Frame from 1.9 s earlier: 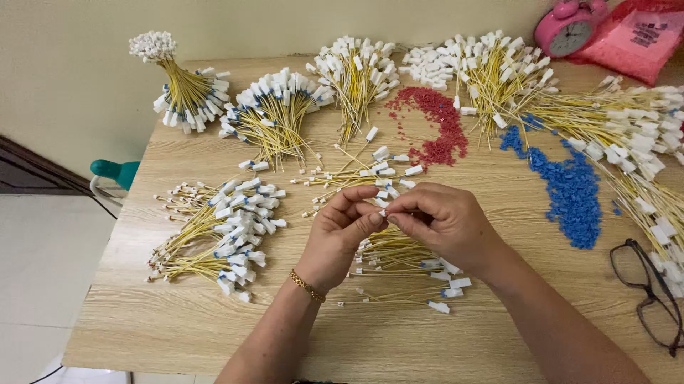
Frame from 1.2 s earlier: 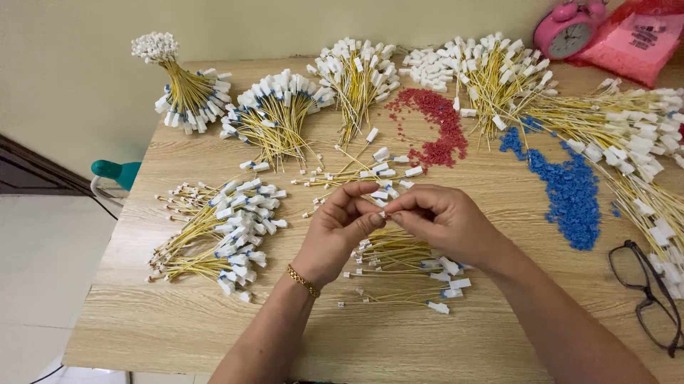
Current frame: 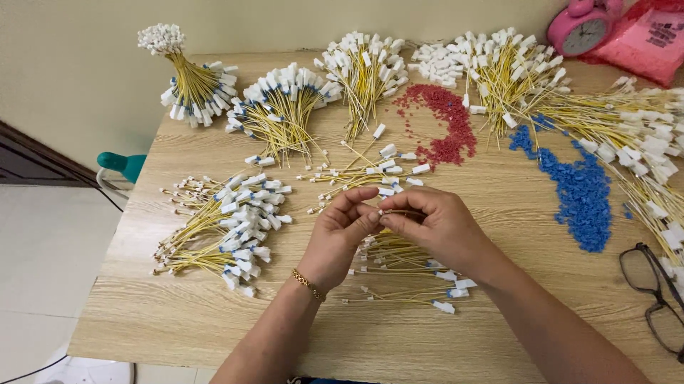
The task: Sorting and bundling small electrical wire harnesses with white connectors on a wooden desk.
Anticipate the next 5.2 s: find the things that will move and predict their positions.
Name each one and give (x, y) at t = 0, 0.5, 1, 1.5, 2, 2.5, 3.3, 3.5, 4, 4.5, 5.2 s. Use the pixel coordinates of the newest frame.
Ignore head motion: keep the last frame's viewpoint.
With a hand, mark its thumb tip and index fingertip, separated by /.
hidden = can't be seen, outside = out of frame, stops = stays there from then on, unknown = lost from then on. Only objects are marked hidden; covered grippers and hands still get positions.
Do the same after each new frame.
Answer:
yellow wire with white connectors: (382, 213) (384, 209) (387, 215) (387, 209) (386, 212) (388, 215) (412, 216) hidden hidden hidden hidden
yellow wire with white connectors: hidden hidden hidden hidden hidden hidden hidden hidden (362, 165) (369, 167) (383, 188)
left hand: (373, 214)/(375, 193) (376, 212)/(375, 192) (381, 219)/(380, 196) (379, 212)/(376, 190) (379, 214)/(377, 191) (384, 217)/(383, 195) (341, 201)/(343, 192) (333, 152)/(339, 139) (339, 157)/(339, 158) (332, 155)/(330, 154) (348, 197)/(348, 191)
right hand: (387, 220)/(381, 210) (394, 210)/(385, 208) (397, 218)/(390, 213) (396, 213)/(392, 205) (396, 218)/(392, 209) (395, 220)/(390, 211) (377, 232)/(371, 226) (383, 230)/(375, 222) (459, 167)/(473, 166) (473, 162)/(480, 163) (462, 181)/(466, 177)

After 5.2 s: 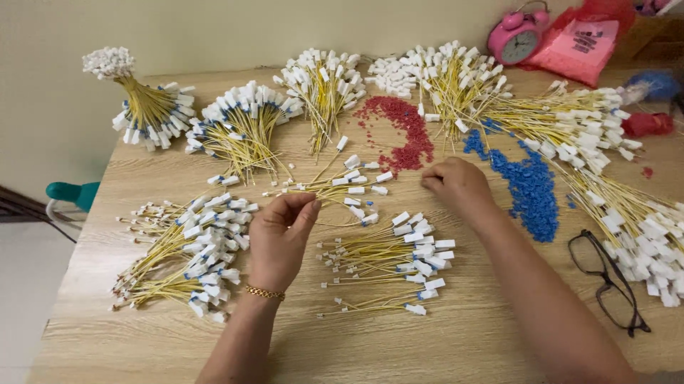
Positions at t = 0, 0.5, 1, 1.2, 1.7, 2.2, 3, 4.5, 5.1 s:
yellow wire with white connectors: (347, 194) (344, 194) (341, 206) (343, 208) (347, 208) (351, 224) hidden hidden hidden
yellow wire with white connectors: hidden hidden hidden hidden hidden hidden (333, 222) (362, 204) (346, 207)
tiny red plastic clip: hidden hidden hidden hidden hidden hidden hidden (415, 181) (349, 209)
left hand: (315, 206)/(314, 200) (314, 204)/(313, 202) (328, 208)/(325, 196) (332, 209)/(329, 195) (341, 212)/(337, 194) (344, 227)/(340, 204) (295, 219)/(292, 215) (320, 210)/(322, 202) (330, 215)/(331, 203)
right hand: (424, 183)/(427, 179) (389, 186)/(389, 184) (346, 207)/(345, 200) (348, 210)/(346, 203) (350, 215)/(350, 208) (357, 228)/(351, 225) (440, 166)/(439, 160) (422, 182)/(424, 180) (357, 213)/(353, 205)

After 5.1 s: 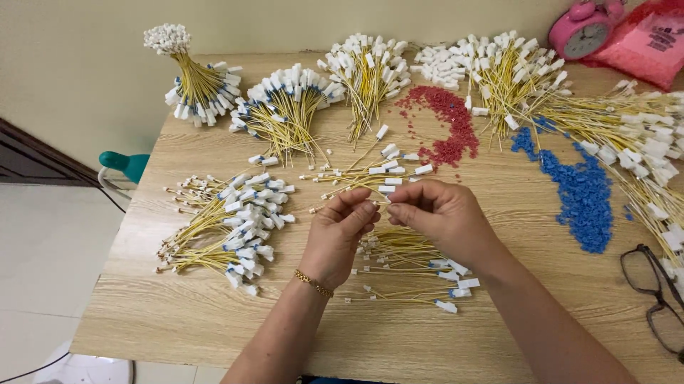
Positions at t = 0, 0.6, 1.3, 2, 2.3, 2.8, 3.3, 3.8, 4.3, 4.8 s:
yellow wire with white connectors: (385, 203) (389, 207) (390, 222) (390, 220) (387, 217) (387, 215) (389, 226) (375, 223) hidden hidden
left hand: (367, 209)/(368, 197) (376, 211)/(374, 195) (380, 223)/(377, 199) (382, 221)/(382, 205) (378, 220)/(375, 199) (374, 216)/(372, 198) (379, 223)/(377, 199) (366, 221)/(371, 202) (318, 185)/(322, 179) (322, 178)/(318, 177)
right hand: (397, 210)/(392, 201) (392, 213)/(395, 203) (394, 229)/(391, 220) (398, 223)/(395, 217) (396, 223)/(390, 216) (397, 220)/(392, 210) (400, 232)/(390, 224) (384, 230)/(377, 220) (479, 186)/(478, 174) (452, 185)/(461, 182)

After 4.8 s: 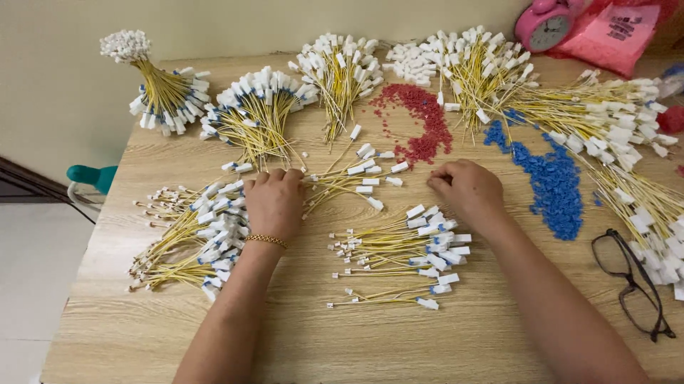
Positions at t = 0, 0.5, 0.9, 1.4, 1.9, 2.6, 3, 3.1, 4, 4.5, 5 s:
yellow wire with white connectors: (347, 181) (345, 180) (350, 181) (348, 200) (357, 208) (359, 214) (362, 217) (362, 217) (365, 221) (390, 230) hidden
tiny red plastic clip: hidden hidden (403, 188) (354, 203) hidden hidden (364, 218) (366, 218) hidden hidden hidden
left hand: (299, 182)/(295, 182) (302, 181)/(296, 180) (305, 187)/(307, 182) (335, 206)/(332, 194) (348, 211)/(343, 191) (353, 214)/(350, 194) (354, 216)/(351, 192) (352, 216)/(350, 192) (358, 221)/(354, 198) (297, 187)/(298, 181) (315, 180)/(313, 180)
right hand: (429, 182)/(437, 179) (451, 172)/(454, 173) (410, 188)/(404, 192) (364, 210)/(357, 200) (363, 216)/(362, 204) (366, 220)/(363, 213) (376, 220)/(368, 214) (376, 220)/(369, 215) (372, 222)/(367, 220) (364, 231)/(355, 226) (445, 182)/(447, 175)

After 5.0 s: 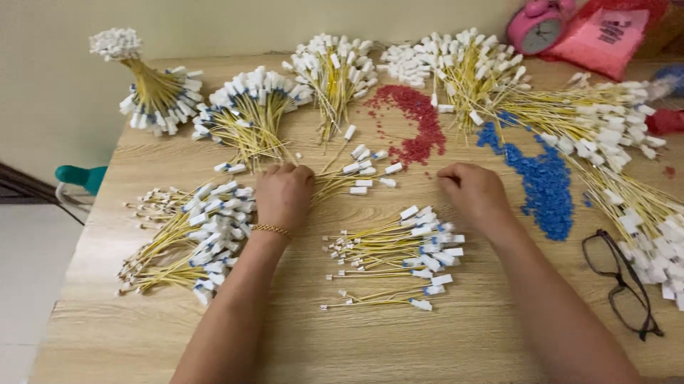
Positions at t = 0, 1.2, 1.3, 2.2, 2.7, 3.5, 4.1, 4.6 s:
yellow wire with white connectors: (347, 178) (351, 202) (352, 203) (357, 211) (357, 213) hidden hidden hidden
left hand: (310, 179)/(309, 179) (340, 204)/(341, 193) (343, 207)/(341, 193) (349, 211)/(346, 192) (350, 213)/(345, 190) (301, 183)/(302, 177) (324, 195)/(318, 193) (310, 191)/(308, 190)
right hand: (440, 181)/(442, 175) (368, 206)/(362, 199) (366, 204)/(358, 197) (362, 214)/(360, 206) (363, 219)/(357, 211) (380, 207)/(371, 203) (438, 178)/(437, 173) (428, 176)/(434, 175)

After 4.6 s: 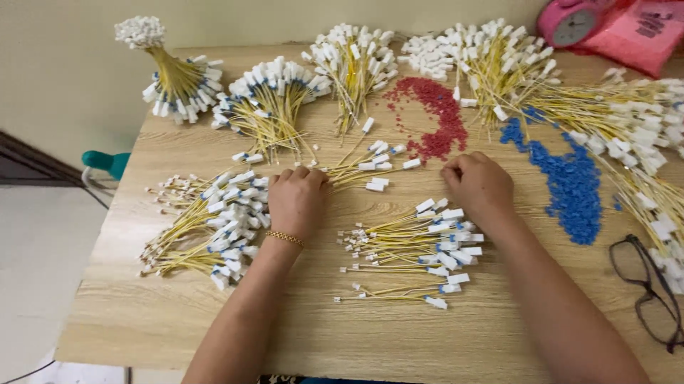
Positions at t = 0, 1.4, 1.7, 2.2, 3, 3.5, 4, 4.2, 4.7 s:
yellow wire with white connectors: (369, 174) (377, 172) (367, 187) (367, 202) (373, 213) hidden hidden hidden hidden
tiny red plastic clip: hidden hidden hidden hidden hidden hidden hidden (450, 163) (409, 169)
left hand: (324, 183)/(322, 182) (344, 177)/(342, 172) (349, 192)/(353, 183) (358, 203)/(354, 187) (364, 213)/(352, 178) (358, 227)/(355, 203) (301, 206)/(296, 199) (305, 205)/(296, 205) (310, 200)/(304, 199)
right hand: (445, 172)/(452, 170) (432, 170)/(427, 164) (381, 196)/(377, 188) (374, 206)/(371, 199) (386, 216)/(376, 209) (424, 174)/(426, 168) (444, 168)/(452, 166) (453, 167)/(458, 164) (419, 176)/(414, 170)

